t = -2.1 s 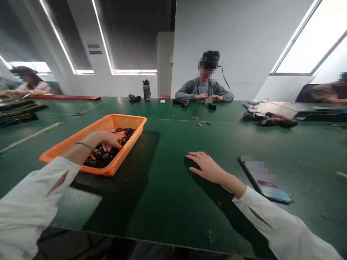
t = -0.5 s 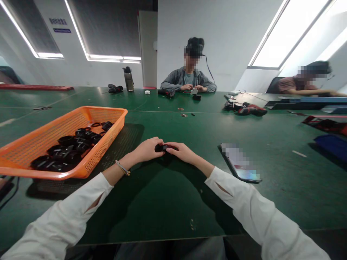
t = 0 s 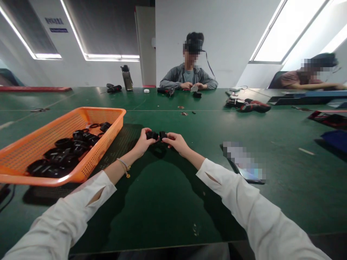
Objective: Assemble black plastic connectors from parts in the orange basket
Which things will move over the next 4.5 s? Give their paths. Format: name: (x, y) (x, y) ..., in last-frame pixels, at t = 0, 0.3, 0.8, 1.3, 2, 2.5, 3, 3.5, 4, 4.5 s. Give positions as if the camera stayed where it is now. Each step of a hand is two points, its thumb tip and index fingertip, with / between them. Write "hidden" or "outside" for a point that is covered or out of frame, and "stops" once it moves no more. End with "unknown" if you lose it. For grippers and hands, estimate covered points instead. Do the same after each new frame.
black threaded connector body: (152, 135) (157, 139) (159, 138) (150, 133) (158, 140) (160, 138) (160, 140) (160, 140) (159, 146) (159, 148)
black connector cap nut: (163, 135) (164, 137) (166, 137) (168, 135) (164, 139) (166, 137) (165, 140) (165, 140) (165, 146) (165, 147)
left hand: (155, 141)/(150, 131) (160, 135)/(153, 133) (160, 141)/(158, 133) (150, 132)/(149, 129) (162, 145)/(159, 137) (159, 143)/(157, 135) (159, 144)/(158, 137) (158, 144)/(158, 138) (157, 151)/(157, 145) (157, 152)/(157, 146)
right hand: (162, 140)/(163, 140) (164, 141)/(167, 132) (165, 143)/(164, 133) (168, 139)/(167, 131) (165, 147)/(161, 135) (166, 145)/(164, 131) (167, 146)/(165, 136) (167, 146)/(165, 136) (167, 153)/(164, 141) (167, 154)/(164, 142)

